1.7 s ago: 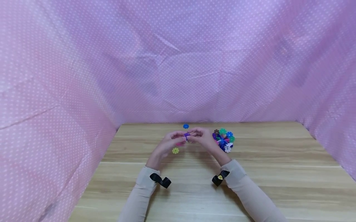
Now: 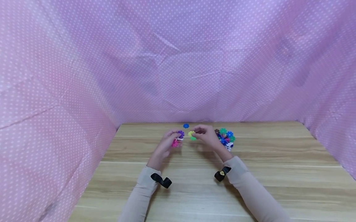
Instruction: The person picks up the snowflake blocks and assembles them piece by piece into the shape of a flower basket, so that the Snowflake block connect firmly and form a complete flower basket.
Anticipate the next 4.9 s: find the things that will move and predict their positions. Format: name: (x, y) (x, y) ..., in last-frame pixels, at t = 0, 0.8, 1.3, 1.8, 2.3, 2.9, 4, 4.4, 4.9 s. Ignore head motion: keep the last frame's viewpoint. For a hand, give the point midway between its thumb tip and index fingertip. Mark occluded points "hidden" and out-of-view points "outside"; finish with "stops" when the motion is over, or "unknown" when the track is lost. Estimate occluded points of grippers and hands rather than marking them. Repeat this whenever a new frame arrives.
joined pink and white snowflake blocks: (176, 142) (180, 146) (181, 147) (181, 148) (169, 142) (169, 143) (175, 147) (176, 147) (178, 149)
purple snowflake block: (181, 134) (185, 137) (186, 139) (186, 140) (172, 133) (171, 134) (180, 138) stops
yellow snowflake block: (191, 134) (190, 136) (190, 138) (190, 138) (176, 131) (176, 131) (185, 134) stops
light green snowflake block: (194, 139) (194, 139) hidden hidden hidden (193, 138) (193, 131) (190, 132) (190, 132)
left hand: (179, 134) (183, 137) (185, 139) (184, 139) (172, 132) (172, 132) (183, 136) stops
right hand: (191, 133) (190, 136) (190, 139) (189, 139) (186, 137) (191, 141) (193, 130) stops

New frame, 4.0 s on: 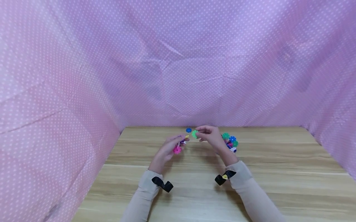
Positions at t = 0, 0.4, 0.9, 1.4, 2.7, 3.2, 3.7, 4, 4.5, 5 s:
joined pink and white snowflake blocks: (177, 149) (178, 149) (181, 151) (180, 151) (166, 148) (168, 149) (174, 152) (176, 153) stops
purple snowflake block: (182, 141) (180, 138) (181, 139) (182, 139) (167, 140) (169, 141) (175, 144) (178, 145) stops
yellow snowflake block: (187, 137) (188, 137) (188, 138) (187, 138) hidden (172, 136) (179, 139) (182, 141) hidden hidden
light green snowflake block: (195, 134) (192, 134) (192, 135) (191, 136) (172, 130) (175, 131) (182, 134) (185, 136) (187, 136) (187, 137)
white snowflake block: hidden hidden hidden hidden (182, 143) (185, 145) (192, 139) stops
left hand: (185, 138) (186, 137) (187, 138) (188, 139) (170, 131) (173, 132) (180, 135) (182, 136) stops
right hand: (195, 133) (192, 133) (192, 133) (192, 134) (180, 143) (185, 147) (191, 139) (192, 135) (192, 136) (191, 138)

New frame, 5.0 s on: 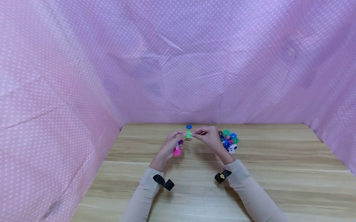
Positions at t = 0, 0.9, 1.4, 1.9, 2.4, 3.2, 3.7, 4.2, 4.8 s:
joined pink and white snowflake blocks: (177, 151) (165, 149) (165, 148) (169, 151) (172, 153) (175, 155) (167, 152) (165, 150) (170, 153)
purple snowflake block: (180, 142) (164, 139) (165, 139) (171, 142) (174, 143) (174, 145) (162, 143) (160, 142) (164, 145)
light green snowflake block: (188, 134) (170, 130) (172, 131) (177, 131) (179, 132) (179, 132) (165, 135) (162, 134) (167, 136)
white snowflake block: (193, 134) (175, 127) (176, 128) (182, 131) (185, 132) (184, 133) hidden hidden hidden
pink snowflake block: (175, 141) (175, 141) (180, 145) (191, 133) (191, 132) (189, 131) (171, 126) (169, 124) (173, 127)
blue snowflake block: (170, 139) (170, 139) (170, 139) (170, 139) (170, 139) (170, 139) (170, 139) (170, 139) (184, 146)
left hand: (185, 135) (169, 128) (171, 128) (177, 131) (181, 133) (183, 133) (169, 127) (166, 126) (171, 128)
right hand: (191, 135) (175, 141) (178, 147) (190, 133) (191, 131) (189, 130) (179, 136) (167, 141) (182, 149)

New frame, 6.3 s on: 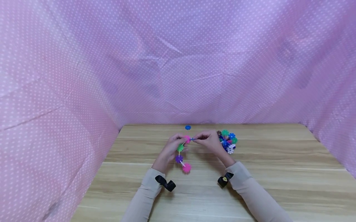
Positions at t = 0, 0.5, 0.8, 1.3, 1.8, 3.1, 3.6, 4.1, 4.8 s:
joined pink and white snowflake blocks: (186, 168) (182, 165) (178, 164) (178, 165) (179, 165) (185, 166) (184, 169) (188, 165) (193, 144)
purple snowflake block: (179, 159) (175, 158) (170, 156) (170, 157) (171, 158) (177, 160) (177, 161) (183, 155) (189, 134)
yellow snowflake block: (180, 154) (175, 152) (170, 151) (170, 152) (171, 153) (177, 154) (177, 156) (182, 151) (191, 129)
light green snowflake block: (181, 148) (177, 146) (171, 145) (170, 146) (171, 147) (178, 149) (179, 151) (182, 146) (194, 124)
white snowflake block: hidden hidden hidden hidden hidden hidden hidden (185, 142) (199, 122)
pink snowflake block: (187, 139) (183, 138) (177, 136) (177, 138) (178, 138) (183, 139) (183, 140) (189, 138) (205, 119)
blue snowflake block: (192, 139) (188, 137) (182, 136) (182, 137) (182, 137) hidden hidden (194, 139) (210, 122)
blue snowflake block: (188, 128) (188, 128) (188, 128) (188, 128) (187, 136) (194, 139) (194, 142) (199, 139) (216, 125)
left hand: (186, 139) (182, 137) (177, 137) (176, 138) (177, 138) (187, 141) (187, 142) (186, 158) (191, 134)
right hand: (193, 140) (189, 136) (187, 129) (187, 129) (186, 137) (193, 138) (193, 141) (198, 138) (215, 123)

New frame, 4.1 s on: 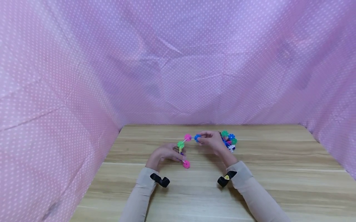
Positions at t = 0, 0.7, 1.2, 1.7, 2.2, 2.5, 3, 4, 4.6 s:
joined pink and white snowflake blocks: (186, 164) (191, 143) (205, 128) (211, 134) (214, 140) (214, 140) (210, 137) (209, 139) (210, 140)
purple snowflake block: (182, 154) (188, 133) (204, 118) (212, 127) (215, 131) (215, 131) (213, 130) (213, 133) (213, 133)
yellow snowflake block: (180, 150) (190, 128) (209, 114) (217, 124) (219, 128) (221, 128) (219, 127) (218, 131) (218, 131)
light green snowflake block: (181, 145) (193, 123) (214, 110) (222, 121) (224, 125) (224, 124) (223, 125) (223, 128) (223, 128)
white snowflake block: (184, 141) (198, 121) (220, 111) (228, 122) (228, 126) (229, 125) (229, 127) stops
pink snowflake block: (188, 138) (203, 119) (226, 110) (234, 122) (233, 125) (233, 125) (233, 127) (234, 130) (233, 130)
blue snowflake block: (193, 138) (209, 122) (229, 115) hidden hidden hidden hidden hidden hidden
blue snowflake block: (197, 138) (214, 124) (234, 120) (239, 130) (236, 131) (236, 131) (236, 134) stops
left hand: (185, 157) (190, 133) (206, 127) (210, 138) (213, 143) (213, 143) (210, 141) (209, 143) (210, 144)
right hand: (197, 138) (214, 123) (234, 120) (239, 130) (236, 132) (235, 132) (236, 136) stops

